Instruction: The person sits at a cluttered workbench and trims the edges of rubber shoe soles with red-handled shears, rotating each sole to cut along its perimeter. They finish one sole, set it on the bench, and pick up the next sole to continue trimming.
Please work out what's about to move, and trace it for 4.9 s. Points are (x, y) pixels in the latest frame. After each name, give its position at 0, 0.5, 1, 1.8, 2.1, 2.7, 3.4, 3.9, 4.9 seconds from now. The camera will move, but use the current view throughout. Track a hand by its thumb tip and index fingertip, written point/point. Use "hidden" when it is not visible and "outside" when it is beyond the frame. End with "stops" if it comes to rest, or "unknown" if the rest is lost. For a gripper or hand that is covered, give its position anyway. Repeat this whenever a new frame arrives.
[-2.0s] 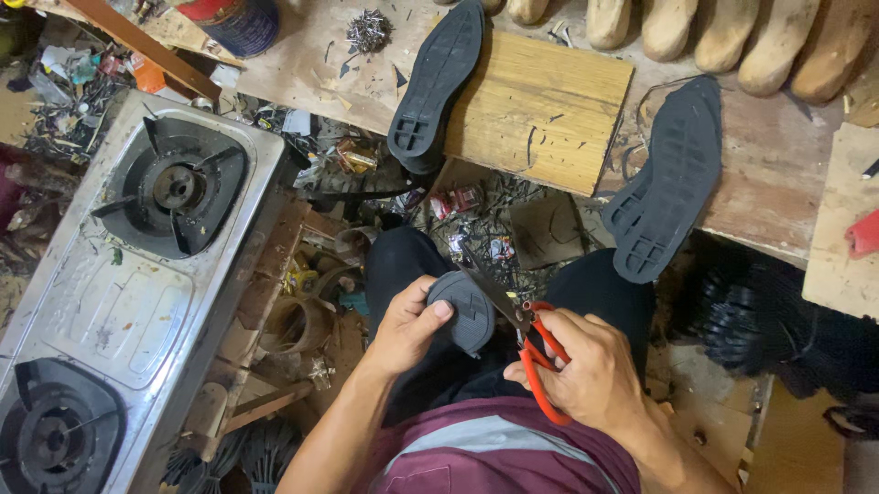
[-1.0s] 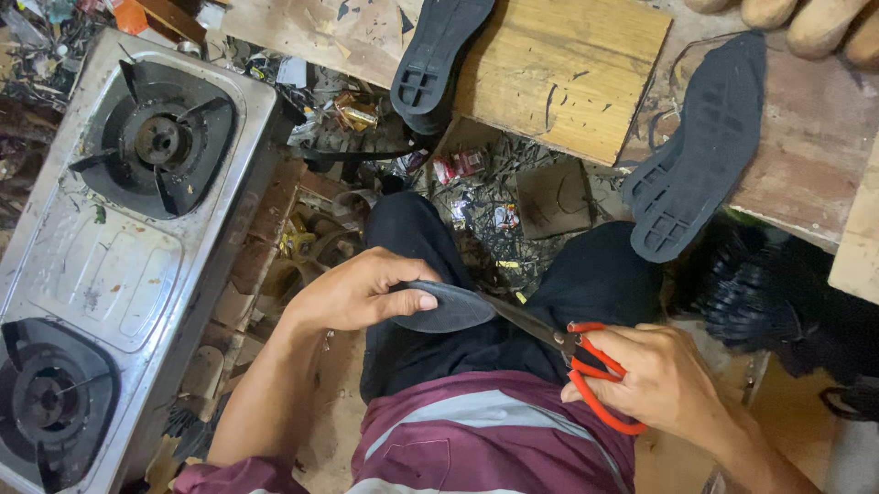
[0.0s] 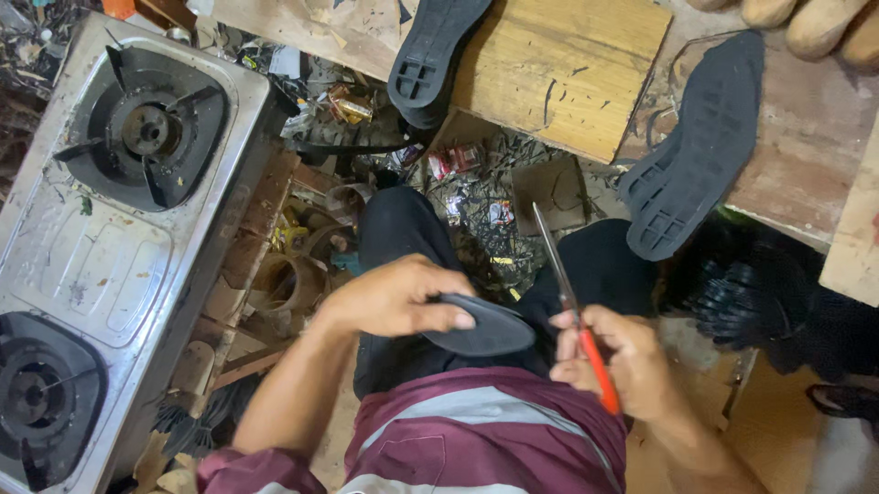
red-handled shears: (574, 316) (586, 279) (528, 322) (517, 326) (521, 323) (523, 337) (515, 317) (525, 321) (538, 328)
black rubber shoe sole: (478, 327) (511, 299) (397, 223) (410, 243) (419, 246) (452, 266) (454, 275) (452, 275) (446, 280)
left hand: (469, 327)/(474, 315) (456, 309)/(511, 302) (401, 247)/(376, 203) (414, 272)/(397, 225) (423, 279)/(413, 230) (418, 254)/(424, 220) (429, 263)/(429, 245) (412, 254)/(436, 230) (429, 287)/(449, 255)
right hand: (550, 365)/(556, 328) (538, 321)/(543, 299) (518, 361)/(536, 336) (502, 366)/(528, 348) (504, 364)/(533, 346) (504, 353)/(533, 353) (492, 362)/(524, 329) (505, 352)/(532, 331) (521, 380)/(550, 335)

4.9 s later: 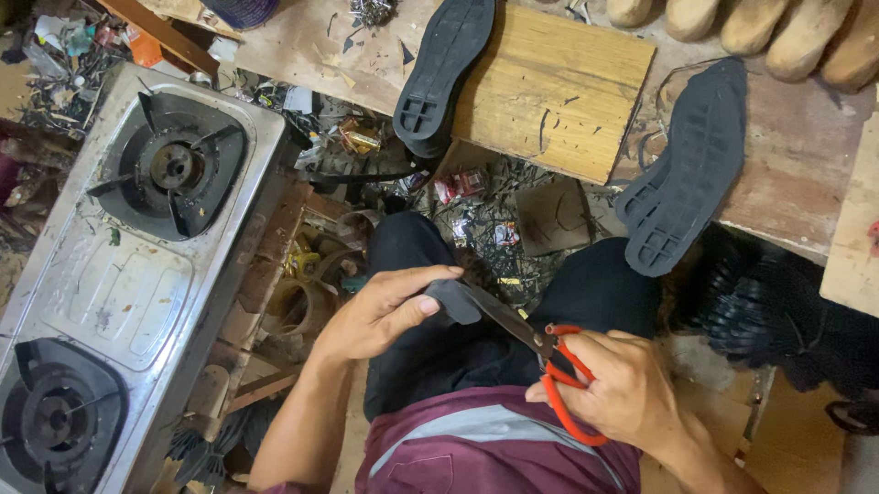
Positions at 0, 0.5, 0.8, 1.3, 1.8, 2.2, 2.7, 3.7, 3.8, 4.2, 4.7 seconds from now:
red-handled shears: (544, 344) (557, 331) (536, 334) (548, 300) (557, 291) (523, 322) (521, 332) (535, 342) (530, 339) (531, 345) (536, 349)
black rubber shoe sole: (452, 299) (428, 273) (424, 298) (499, 336) (458, 275) (414, 259) (421, 269) (425, 267) (430, 271) stops
left hand: (435, 306)/(454, 275) (444, 317)/(430, 230) (383, 252)/(443, 225) (501, 368)/(507, 308) (470, 309)/(470, 276) (443, 291)/(444, 262) (453, 311)/(455, 286) (440, 318)/(444, 280) (445, 322)/(450, 283) (444, 327)/(453, 286) (429, 325)/(442, 278)
right hand: (528, 397)/(555, 351) (545, 369)/(565, 348) (527, 369)/(547, 356) (528, 339)/(535, 319) (516, 329)/(531, 302) (499, 370)/(525, 322) (496, 383)/(526, 332) (524, 400)/(545, 345) (520, 401)/(543, 346) (517, 402)/(541, 349) (527, 393)/(549, 357)

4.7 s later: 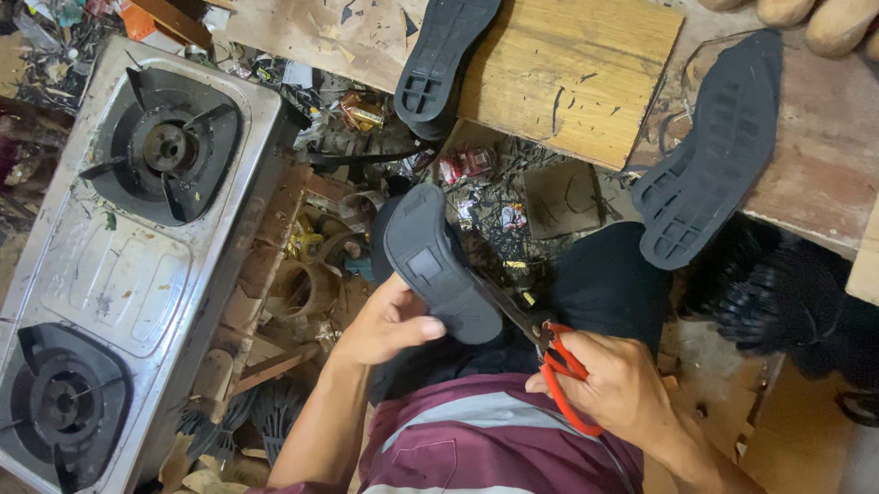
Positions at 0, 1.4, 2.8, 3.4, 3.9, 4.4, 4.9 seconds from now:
red-handled shears: (541, 342) (524, 358) (541, 336) (563, 323) (552, 317) (577, 295) (563, 319)
black rubber shoe sole: (434, 268) (441, 270) (483, 297) (488, 363) (459, 319) outside outside
left hand: (432, 317)/(446, 268) (460, 295)/(455, 258) (490, 319)/(496, 293) (475, 355)/(506, 295) (484, 330)/(480, 256) (476, 81)/(437, 26) (472, 107)/(457, 68)
right hand: (531, 385)/(554, 350) (517, 383)/(511, 368) (530, 356)/(528, 359) (542, 371)/(522, 351) (545, 342)/(531, 350) (559, 317)/(551, 321) (544, 327)/(560, 330)

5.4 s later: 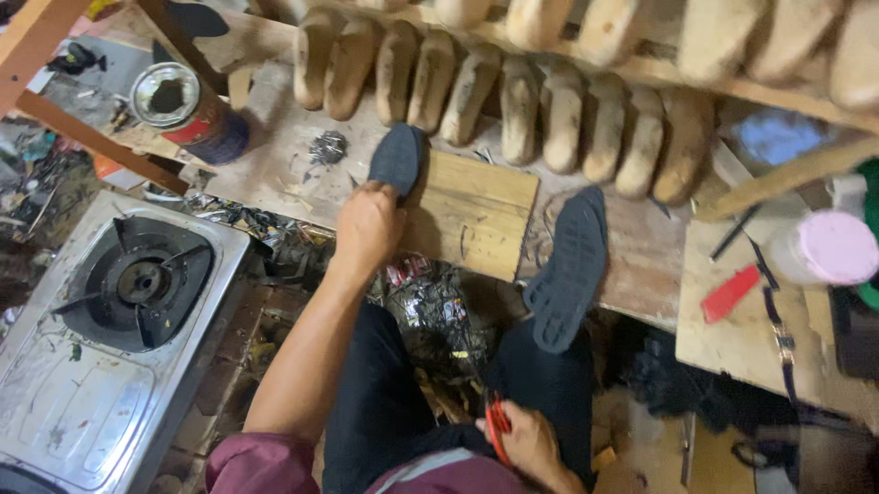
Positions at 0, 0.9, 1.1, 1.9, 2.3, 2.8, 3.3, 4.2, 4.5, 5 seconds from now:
red-handled shears: (493, 409) (489, 406) (502, 408) (509, 406) (506, 403) (505, 413) (511, 413) (522, 414) (529, 386) (500, 379)
black rubber shoe sole: (394, 172) (385, 193) stops
black rubber shoe sole: (573, 269) (573, 264) (534, 292) (405, 286) (430, 314) (420, 315) (436, 321) (458, 331) (457, 333) (431, 333)
left hand: (402, 211)/(396, 196) (536, 291)/(540, 256) (481, 348)/(506, 303) (416, 328)/(409, 287) (421, 339)/(422, 304) (432, 341)/(423, 311) (443, 344)/(438, 309) (464, 353)/(461, 318) (464, 354)/(461, 319) (417, 334)/(416, 305)
right hand: (471, 417)/(489, 412) (469, 410)/(495, 410) (482, 403)/(491, 409) (500, 446)/(508, 417) (493, 436)/(500, 410) (494, 444)/(494, 419) (498, 432)/(505, 428) (509, 423)/(501, 424) (520, 422)/(506, 412) (482, 417)/(503, 387)

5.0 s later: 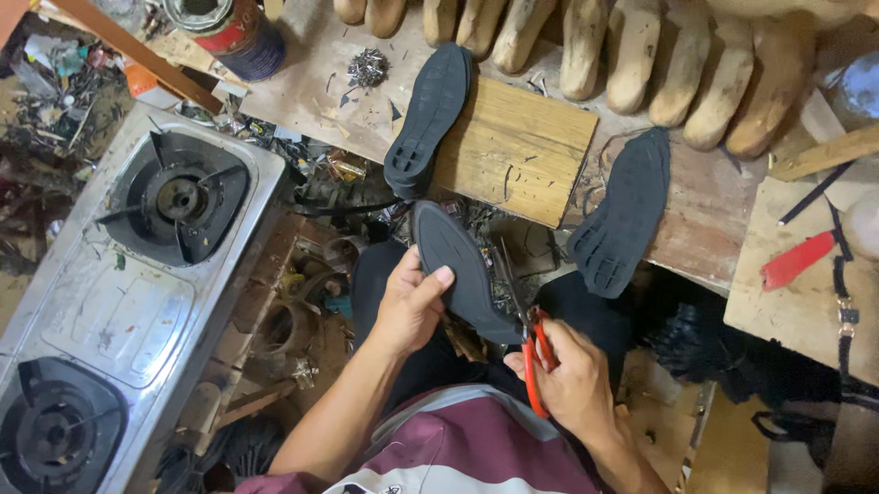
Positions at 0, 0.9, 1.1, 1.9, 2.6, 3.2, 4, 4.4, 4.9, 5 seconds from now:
red-handled shears: (527, 325) (515, 340) (514, 331) (521, 333) (541, 371) (525, 362) (540, 383) (533, 380) (564, 358) (541, 346)
black rubber shoe sole: (461, 273) (454, 301) (459, 306) (459, 312) (436, 309) (446, 327) (447, 339) (455, 349) (463, 348) (488, 368)
left hand: (448, 273)/(448, 244) (441, 300)/(445, 269) (447, 307)/(455, 277) (445, 301)/(458, 289) (423, 309)/(437, 271) (433, 329)/(454, 273) (436, 342)/(465, 283) (445, 356)/(482, 289) (452, 353)/(482, 275) (475, 365)/(507, 294)
right hand: (506, 359)/(530, 333) (490, 371)/(524, 349) (490, 369)/(522, 335) (495, 370)/(525, 337) (530, 415)/(561, 388) (518, 413)/(538, 367) (534, 428)/(560, 395) (533, 435)/(557, 395) (543, 408)/(558, 374) (520, 385)/(530, 363)

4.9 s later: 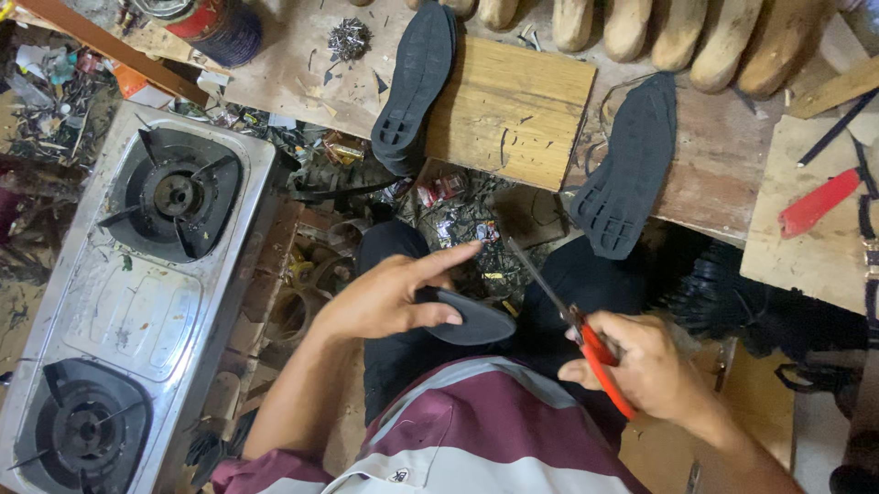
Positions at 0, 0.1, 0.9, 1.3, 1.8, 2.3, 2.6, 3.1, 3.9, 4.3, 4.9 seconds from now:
red-handled shears: (575, 322) (551, 313) (532, 307) (521, 333) (508, 331) (516, 327) (511, 321) (515, 327) (511, 331) (510, 329) (515, 338)
black rubber shoe sole: (470, 320) (498, 339) (436, 242) (419, 235) (415, 245) (405, 244) (412, 248) (414, 250) (432, 273) (435, 275) (452, 283)
left hand: (459, 326)/(484, 245) (484, 336)/(512, 263) (427, 264)/(409, 226) (421, 268)/(398, 229) (408, 285)/(392, 249) (421, 266)/(398, 218) (423, 275)/(400, 219) (423, 278)/(404, 226) (430, 284)/(425, 249) (436, 285)/(432, 250) (453, 287)/(449, 255)
right hand: (556, 375)/(570, 339) (532, 353)/(540, 331) (516, 340)/(517, 317) (511, 377)/(526, 349) (495, 365)/(520, 351) (498, 367)/(526, 341) (492, 363)/(520, 332) (500, 366)/(528, 340) (497, 364)/(520, 348) (493, 364)/(515, 345) (495, 365)/(510, 353)

